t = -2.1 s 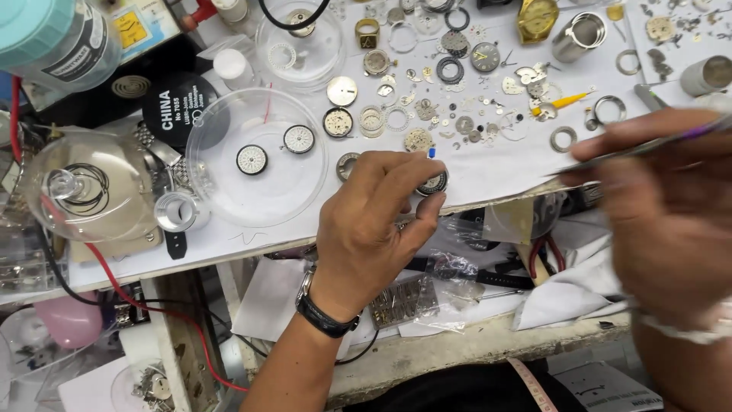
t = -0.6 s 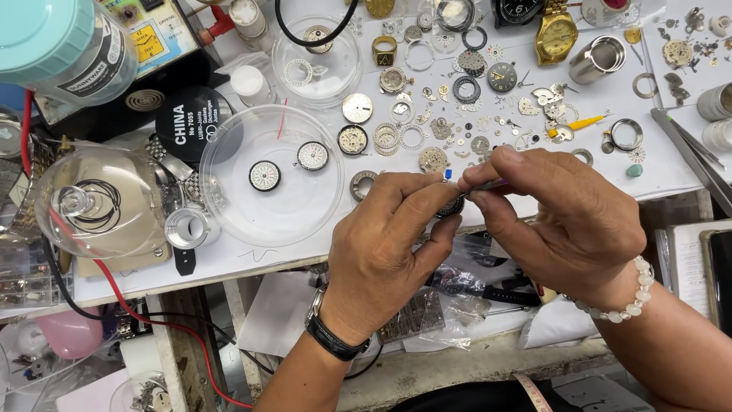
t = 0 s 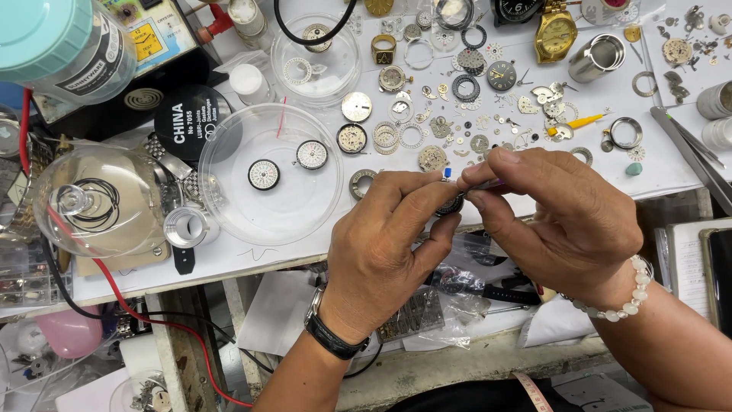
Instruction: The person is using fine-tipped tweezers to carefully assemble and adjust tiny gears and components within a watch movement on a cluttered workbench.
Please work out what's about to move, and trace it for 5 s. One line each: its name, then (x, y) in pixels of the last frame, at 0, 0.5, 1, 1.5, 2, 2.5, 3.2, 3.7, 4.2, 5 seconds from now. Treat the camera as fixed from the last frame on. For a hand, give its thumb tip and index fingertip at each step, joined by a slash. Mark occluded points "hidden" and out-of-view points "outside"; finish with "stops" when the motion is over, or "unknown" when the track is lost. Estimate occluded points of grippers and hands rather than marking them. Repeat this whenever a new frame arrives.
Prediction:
purple-banded precision screwdriver: (487, 185) (485, 187) (476, 192) (469, 193) (467, 194) (498, 188) (492, 189) (490, 190) (484, 183) (492, 191)
left hand: (450, 211)/(452, 181) (449, 211)/(453, 181) (451, 211)/(451, 184) (446, 210)/(439, 173) (448, 212)/(434, 167) stops
right hand: (475, 186)/(505, 160) (470, 190)/(500, 167) (472, 195)/(493, 173) (477, 181)/(494, 167) (474, 190)/(487, 171) (487, 181)/(524, 153) (486, 184)/(516, 158) (486, 184)/(513, 163) (478, 174)/(501, 152) (492, 190)/(518, 162)

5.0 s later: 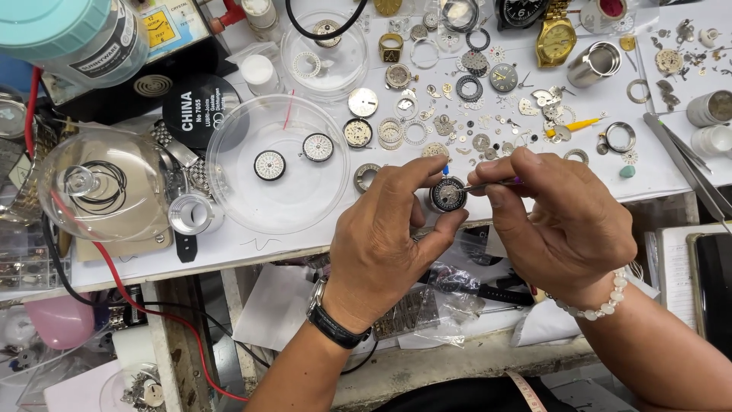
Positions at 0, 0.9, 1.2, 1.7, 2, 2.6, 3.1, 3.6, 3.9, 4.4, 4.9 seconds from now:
purple-banded precision screwdriver: (496, 183) (491, 177) (491, 180) (471, 188) (492, 191) (649, 163) (664, 157) stops
left hand: (456, 208)/(437, 161) (455, 208)/(437, 163) (455, 207)/(439, 163) (454, 208)/(438, 162) (454, 208)/(438, 164) (454, 211)/(434, 156) (462, 215)/(436, 144) (459, 213)/(439, 137) (458, 214)/(432, 134) (457, 213)/(428, 140) (460, 213)/(437, 146)
right hand: (494, 185)/(521, 156) (487, 177)/(510, 153) (485, 181)/(512, 163) (472, 187)/(496, 177) (488, 189)/(508, 179) (646, 168)/(656, 153) (583, 194)/(599, 174) (473, 199)/(476, 185) (472, 199)/(477, 182) (475, 199)/(478, 189) (473, 199)/(475, 189)

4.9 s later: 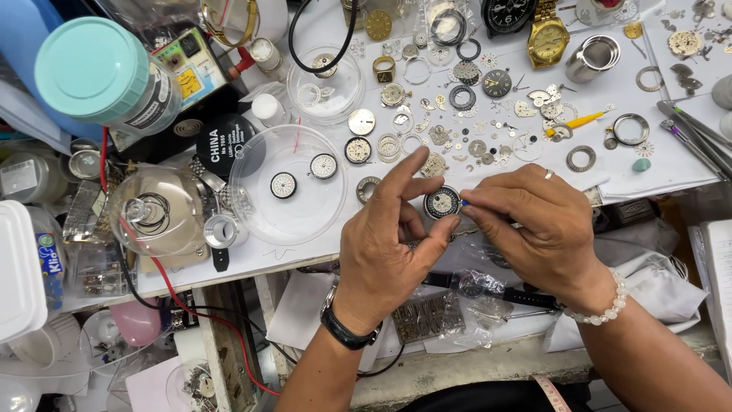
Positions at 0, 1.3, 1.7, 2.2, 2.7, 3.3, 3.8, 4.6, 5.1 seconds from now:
black-rimmed watch movement with blue stem: (443, 203) (449, 218) (443, 209) (443, 203) (444, 203) (458, 185) (393, 163) (322, 213) (322, 213)
left hand: (452, 219)/(419, 159) (457, 230)/(429, 183) (455, 225)/(413, 167) (460, 229)/(397, 155) (456, 225)/(404, 154) (457, 228)/(392, 180) (463, 266)/(429, 263) (474, 255)/(440, 254) (479, 255)/(446, 246)
right hand: (465, 205)/(466, 195) (472, 218)/(475, 215) (476, 213)/(480, 200) (472, 203)/(476, 195) (471, 200)/(470, 193) (490, 182)/(483, 194) (419, 159)/(420, 163) (424, 161)/(425, 148) (572, 294)/(572, 280)

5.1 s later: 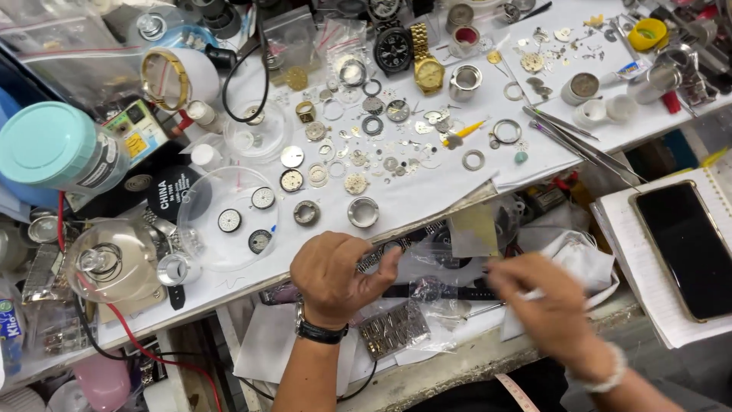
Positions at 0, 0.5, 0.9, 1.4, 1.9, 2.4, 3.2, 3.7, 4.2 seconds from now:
steel tweezers: (586, 147) (586, 147) (598, 137) (656, 114) (548, 227) (543, 201) (533, 165) stops
flat grey metal ring: (472, 160) (472, 160) (472, 160) (472, 160) (472, 160) (480, 138) (474, 108) (471, 111) (466, 114)
right hand: (497, 278)/(493, 265) (597, 169)/(608, 139) (607, 151)/(617, 108) (645, 149)/(651, 117) (513, 207)/(512, 193) (510, 172)/(507, 168) (500, 137)/(497, 135) (503, 142)/(497, 140) (495, 146)/(494, 140)

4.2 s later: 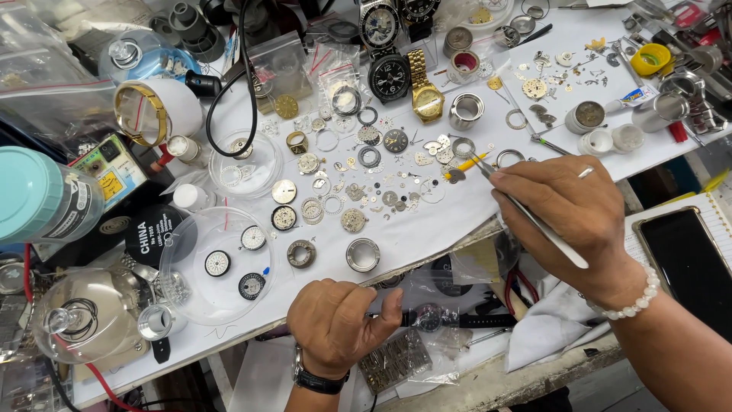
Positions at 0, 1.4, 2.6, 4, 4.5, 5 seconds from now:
steel tweezers: (534, 217) (478, 209) (558, 197) (610, 169) (594, 215) (602, 178)
yellow oiler pen: (467, 165) (445, 174) (561, 151) (575, 165) stops
right hand: (496, 189)/(495, 184) (465, 162)/(453, 170) (574, 158)/(569, 153) (545, 146)/(548, 142) (522, 192)/(529, 189) (530, 161)/(536, 156)

